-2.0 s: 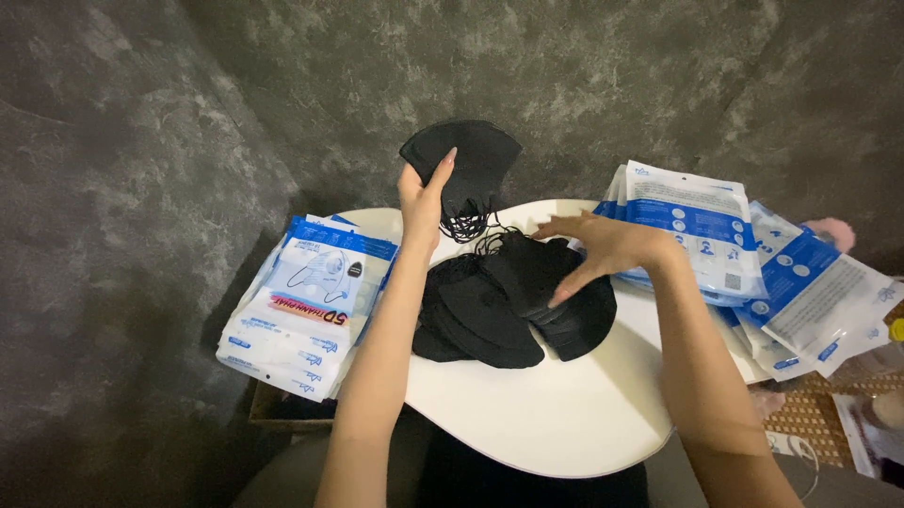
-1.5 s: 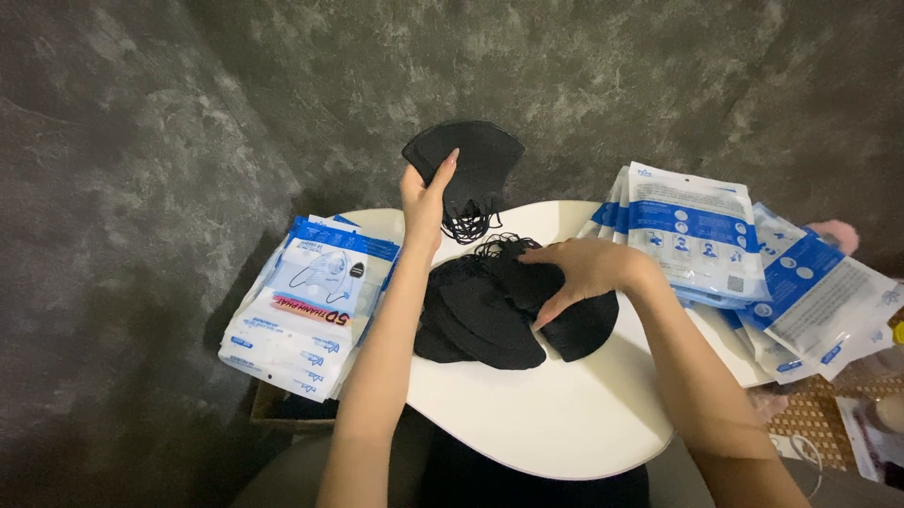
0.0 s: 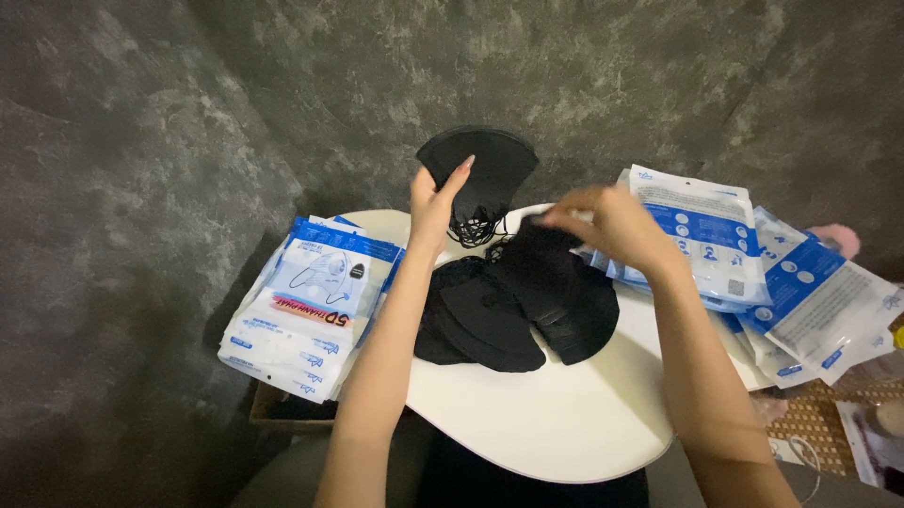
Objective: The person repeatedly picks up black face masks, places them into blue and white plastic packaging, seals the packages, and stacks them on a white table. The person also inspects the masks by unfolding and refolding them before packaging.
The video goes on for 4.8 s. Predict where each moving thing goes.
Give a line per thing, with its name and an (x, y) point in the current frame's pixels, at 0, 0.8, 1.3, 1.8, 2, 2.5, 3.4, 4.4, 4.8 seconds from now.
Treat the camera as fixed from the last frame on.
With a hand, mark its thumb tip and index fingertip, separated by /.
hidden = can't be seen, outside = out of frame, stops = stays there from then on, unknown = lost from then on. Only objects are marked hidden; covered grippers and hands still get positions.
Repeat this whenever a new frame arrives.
stack of black face masks: (482, 168) (499, 196) (502, 178) (505, 197) (508, 203) (524, 188) (510, 209) (516, 184) (503, 202)
single black face mask: (541, 265) (512, 198) hidden hidden hidden hidden hidden hidden hidden
left hand: (473, 162)/(463, 149) (497, 180)/(496, 154) (489, 163)/(472, 126) (492, 173)/(496, 141) (505, 183)/(503, 152) (507, 184)/(506, 152) (508, 176)/(514, 173) (501, 168)/(486, 133) (487, 171)/(493, 149)
right hand: (544, 223)/(548, 224) (500, 161)/(514, 148) (528, 165)/(530, 159) (525, 171)/(519, 174) (522, 177)/(512, 178) (548, 176)/(553, 168) (522, 201)/(522, 182) (534, 165)/(526, 160) (523, 179)/(511, 174)

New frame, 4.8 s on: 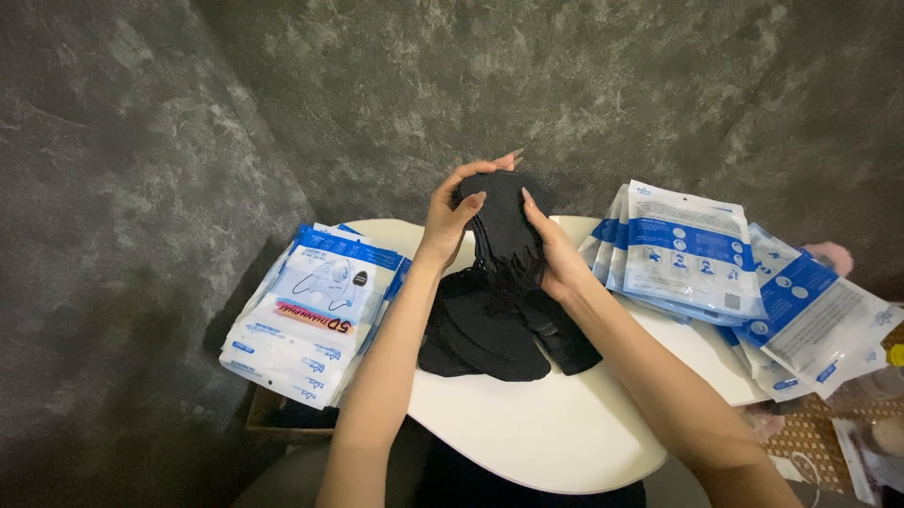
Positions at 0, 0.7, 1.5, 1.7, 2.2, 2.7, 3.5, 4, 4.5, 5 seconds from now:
stack of black face masks: (503, 217) (501, 199) (473, 180) (500, 203) (502, 215) (493, 222) (477, 244) (490, 250) stops
blue and white plastic pouch: (326, 295) (326, 295) (326, 295) (326, 295) (326, 295) (328, 293) (293, 238) (423, 144) (480, 186) (498, 181)
left hand: (489, 187)/(494, 166) (493, 177)/(491, 180) (459, 162)/(453, 167) (505, 173)/(489, 179) (428, 206)/(406, 191) (390, 304)/(330, 263) (299, 269)/(307, 291) (371, 188)/(375, 181) (410, 201)/(333, 180) (472, 208)/(470, 169)
right hand: (523, 196)/(511, 190) (508, 211)/(510, 198) (493, 222)/(512, 207) (511, 199)/(513, 195) (515, 203)/(519, 204) (505, 213)/(513, 208) (482, 235)/(509, 225) (508, 218)/(483, 180) (490, 197)/(490, 191) (496, 193)/(487, 193)

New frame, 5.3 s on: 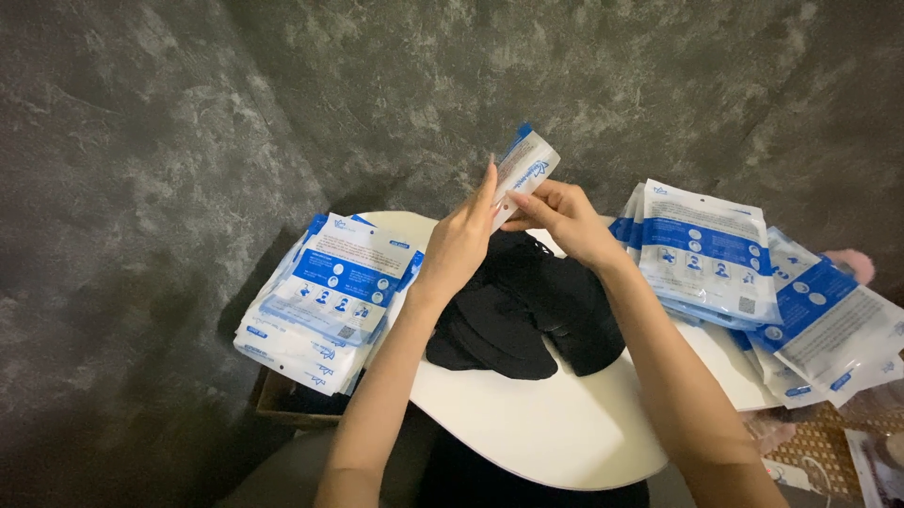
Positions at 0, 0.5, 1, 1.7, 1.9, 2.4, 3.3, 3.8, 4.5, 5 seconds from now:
blue and white plastic pouch: (517, 174) (503, 157) (508, 175) (506, 170) (505, 175) (494, 167) (493, 150) (487, 161) (475, 159) (460, 168)
left hand: (495, 211)/(494, 163) (511, 204)/(518, 164) (475, 199)/(471, 157) (469, 196)/(479, 147) (470, 198)/(513, 189) (515, 222)/(477, 169) (513, 215)/(510, 178) (506, 204)/(478, 166) (482, 192)/(491, 172) (473, 197)/(463, 173)
right hand: (512, 195)/(499, 190) (519, 187)/(511, 150) (522, 196)/(520, 162) (503, 204)/(506, 196) (502, 205)/(504, 194) (514, 184)/(507, 188) (513, 194)/(501, 187) (515, 194)/(502, 178) (516, 172)/(487, 158) (493, 222)/(531, 214)

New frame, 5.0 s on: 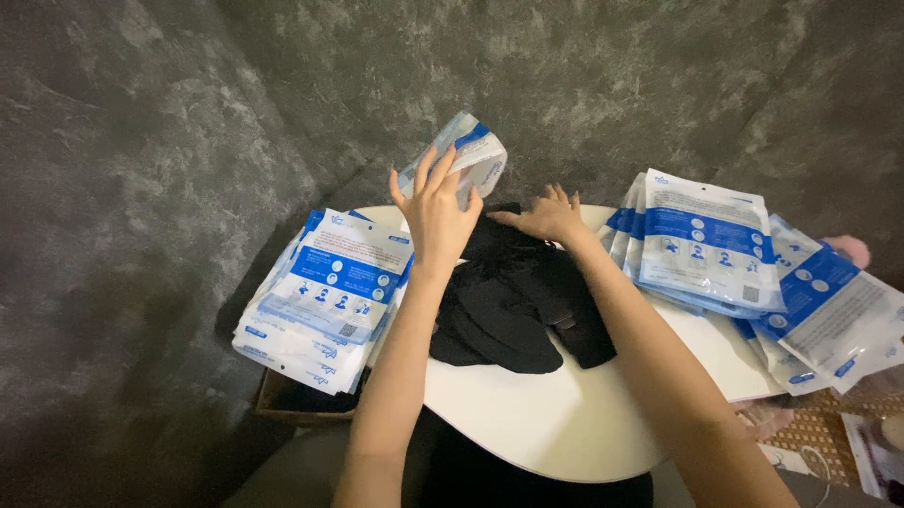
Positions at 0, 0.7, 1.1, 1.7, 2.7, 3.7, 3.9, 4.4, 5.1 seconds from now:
stack of black face masks: (497, 233) (509, 204) (524, 192) (529, 181) (536, 175) (528, 202) (539, 197) (528, 198) (527, 200)
blue and white plastic pouch: (459, 159) (443, 160) (455, 147) (484, 145) (487, 136) (491, 147) (501, 136) (489, 134) (493, 131)
left hand: (472, 189)/(462, 165) (462, 189)/(447, 162) (470, 177)/(451, 150) (488, 208)/(476, 157) (489, 196)/(480, 180) (515, 164)/(477, 162) (521, 184)/(501, 161) (505, 181)/(487, 165) (508, 180)/(494, 169)
right hand: (491, 214)/(530, 206) (496, 202)/(520, 177) (523, 179)/(530, 167) (532, 163)/(550, 138) (541, 151)/(546, 137) (544, 205)/(546, 205) (559, 197)/(566, 194) (550, 194)/(548, 206) (545, 200)/(546, 213)

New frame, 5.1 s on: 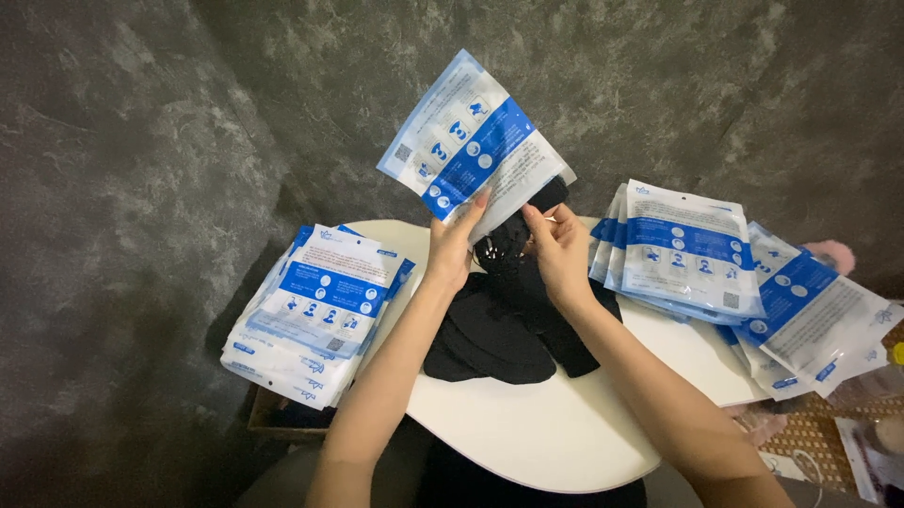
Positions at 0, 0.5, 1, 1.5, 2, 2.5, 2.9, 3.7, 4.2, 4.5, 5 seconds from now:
blue and white plastic pouch: (475, 145) (474, 148) (500, 159) (500, 159) (470, 150) (468, 154) (452, 153) (448, 151) (455, 148) (455, 154) (484, 148)
left hand: (490, 192)/(477, 182) (493, 197)/(471, 186) (523, 213)/(507, 190) (523, 214)/(499, 190) (491, 193)/(468, 179) (483, 177)/(463, 174) (461, 177)/(469, 166) (443, 176)/(485, 167) (467, 188)/(494, 169) (462, 180)/(471, 165) (501, 201)/(487, 181)
right hand: (528, 211)/(530, 223) (523, 211)/(521, 228) (527, 209)/(527, 207) (518, 217)/(519, 211) (556, 203)/(547, 199) (506, 219)/(501, 197) (507, 217)/(515, 200) (497, 216)/(496, 199) (493, 211)/(485, 204) (477, 218)/(466, 197) (515, 142)/(516, 148)

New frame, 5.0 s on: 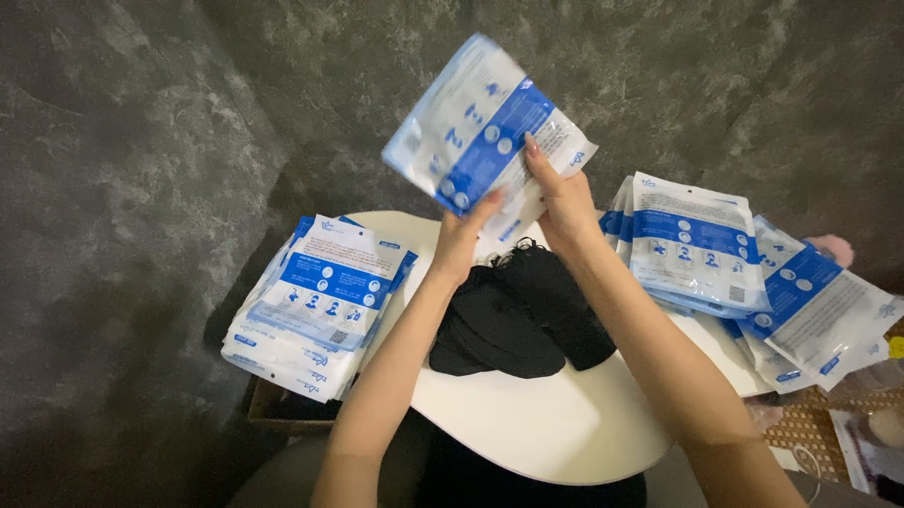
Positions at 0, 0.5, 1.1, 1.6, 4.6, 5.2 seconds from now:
blue and white plastic pouch: (489, 137) (522, 210) (514, 207) (669, 190) (693, 239) (693, 239)
left hand: (506, 191)/(491, 171) (526, 193)/(521, 162) (496, 165)/(487, 170) (458, 152)/(483, 154) unknown
right hand: (521, 130)/(522, 136) (515, 198)/(541, 198) (531, 162)/(531, 179) (695, 143)/(711, 128) (656, 274)/(641, 258) (514, 379)/(485, 290)

